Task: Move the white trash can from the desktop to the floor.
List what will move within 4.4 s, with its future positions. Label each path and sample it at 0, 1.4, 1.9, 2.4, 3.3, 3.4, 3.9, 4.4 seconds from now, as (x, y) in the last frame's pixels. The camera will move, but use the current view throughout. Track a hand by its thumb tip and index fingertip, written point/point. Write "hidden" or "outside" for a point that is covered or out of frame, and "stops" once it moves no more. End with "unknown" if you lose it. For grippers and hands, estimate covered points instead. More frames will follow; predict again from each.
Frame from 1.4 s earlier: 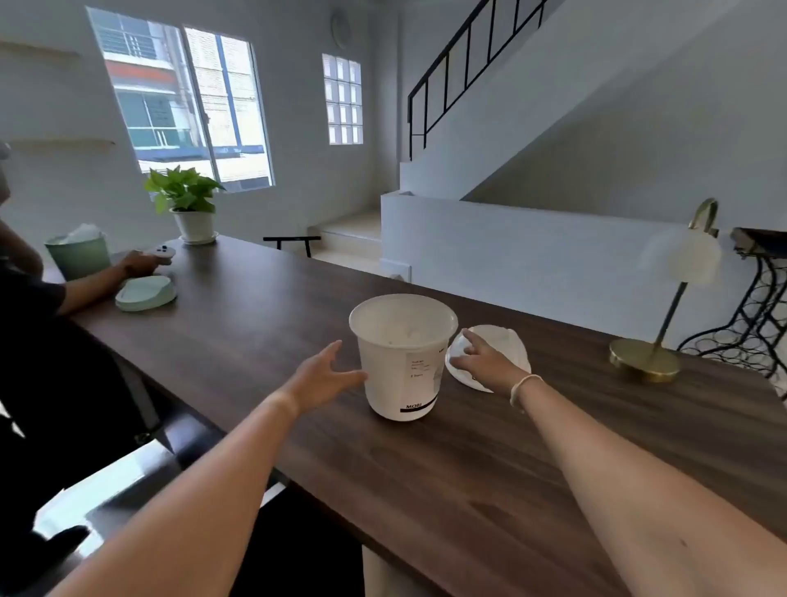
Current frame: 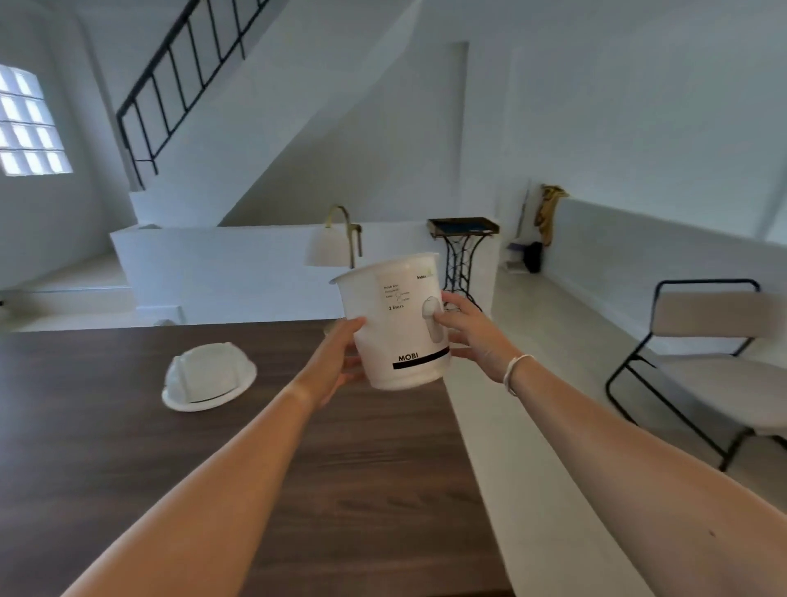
white plastic trash can: (396, 322) (540, 404) (544, 526) (530, 575) (526, 584) (526, 584) (526, 584) (521, 551)
left hand: (365, 322)/(375, 326) (525, 393)/(511, 396) (533, 515)/(517, 511) (528, 589)/(505, 572) (517, 586)/(498, 585) (515, 584)/(498, 585) (514, 584)/(498, 585) (511, 562)/(490, 558)
right hand: (432, 314)/(433, 297) (566, 393)/(560, 388) (559, 510)/(552, 508) (543, 551)/(538, 563) (532, 557)/(540, 587) (532, 557)/(540, 587) (531, 556)/(539, 590) (534, 535)/(532, 550)

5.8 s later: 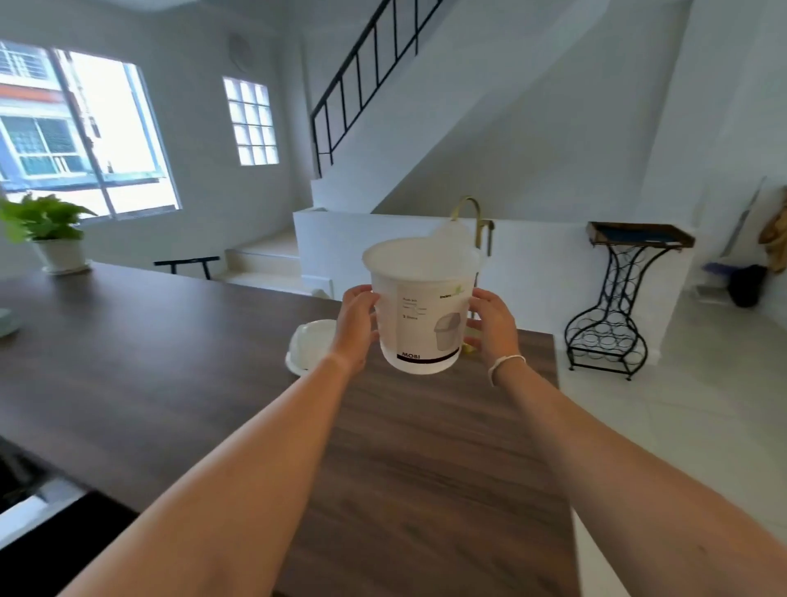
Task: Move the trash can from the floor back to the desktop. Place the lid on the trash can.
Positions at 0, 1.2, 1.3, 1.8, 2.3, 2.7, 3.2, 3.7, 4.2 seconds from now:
white plastic trash can: (422, 305) (187, 329) (185, 330) (174, 330) (181, 328) stops
white domed swing lid: (314, 346) (314, 346) (314, 346) (314, 346) (319, 348) (328, 333) (234, 269) (212, 292) (210, 290)
left hand: (375, 297)/(379, 290) (175, 330)/(195, 319) (177, 332)/(196, 320) (189, 359)/(195, 330) (212, 369)/(187, 332) (215, 369)/(187, 334) (214, 368)/(188, 334) (213, 368)/(189, 335) (151, 326)/(154, 324)
right hand: (468, 300)/(462, 290) (238, 340)/(250, 328) (237, 341)/(248, 329) (278, 335)/(276, 328) (311, 328)/(310, 320) (324, 304)/(333, 302) (230, 236)/(230, 236) (204, 257)/(203, 258) (245, 251)/(243, 234)

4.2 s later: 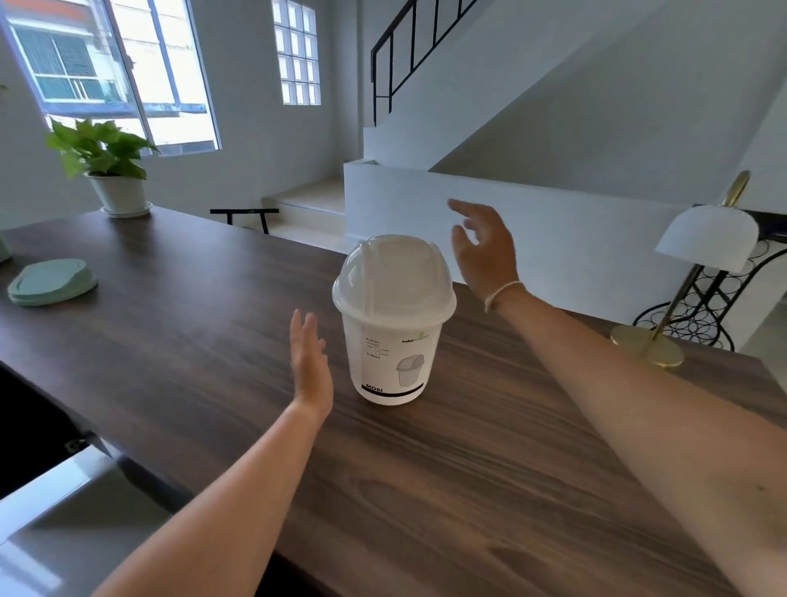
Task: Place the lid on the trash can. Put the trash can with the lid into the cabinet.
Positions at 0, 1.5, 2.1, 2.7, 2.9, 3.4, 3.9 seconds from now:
white plastic trash can: (392, 348) (330, 541) outside outside outside outside outside
white domed swing lid: (395, 278) (326, 408) outside outside outside outside outside
left hand: (312, 319)/(300, 311) (218, 436)/(290, 452) outside outside outside outside outside
right hand: (457, 229)/(448, 203) (428, 414)/(401, 427) outside outside outside outside outside

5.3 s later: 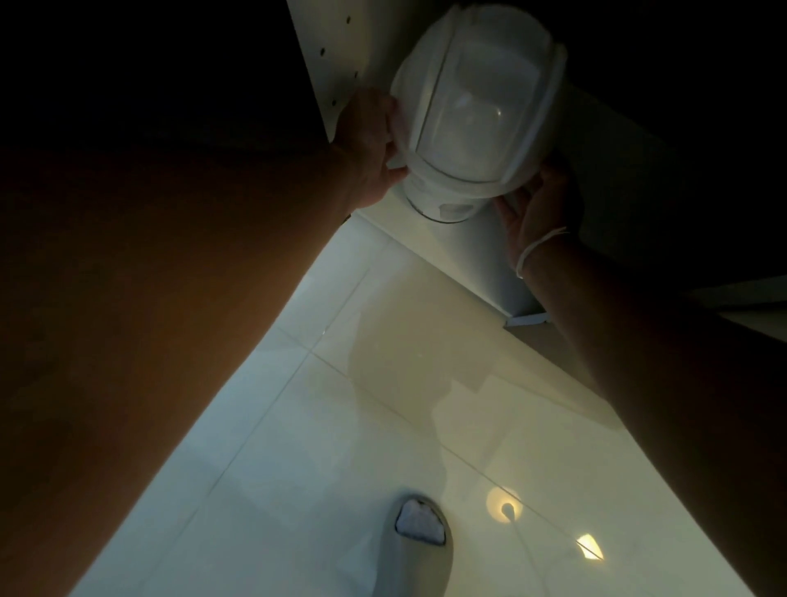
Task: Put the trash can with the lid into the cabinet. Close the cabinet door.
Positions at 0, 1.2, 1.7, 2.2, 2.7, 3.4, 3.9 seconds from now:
white plastic trash can: (440, 202) (446, 177) (446, 177) (446, 177) (446, 177) (446, 177) hidden
white domed swing lid: (477, 98) (482, 79) (482, 79) (482, 79) (482, 79) (482, 79) hidden
left hand: (395, 110)/(408, 106) (388, 105)/(387, 111) unknown
right hand: (534, 162)/(526, 156) (566, 203)/(553, 198) unknown

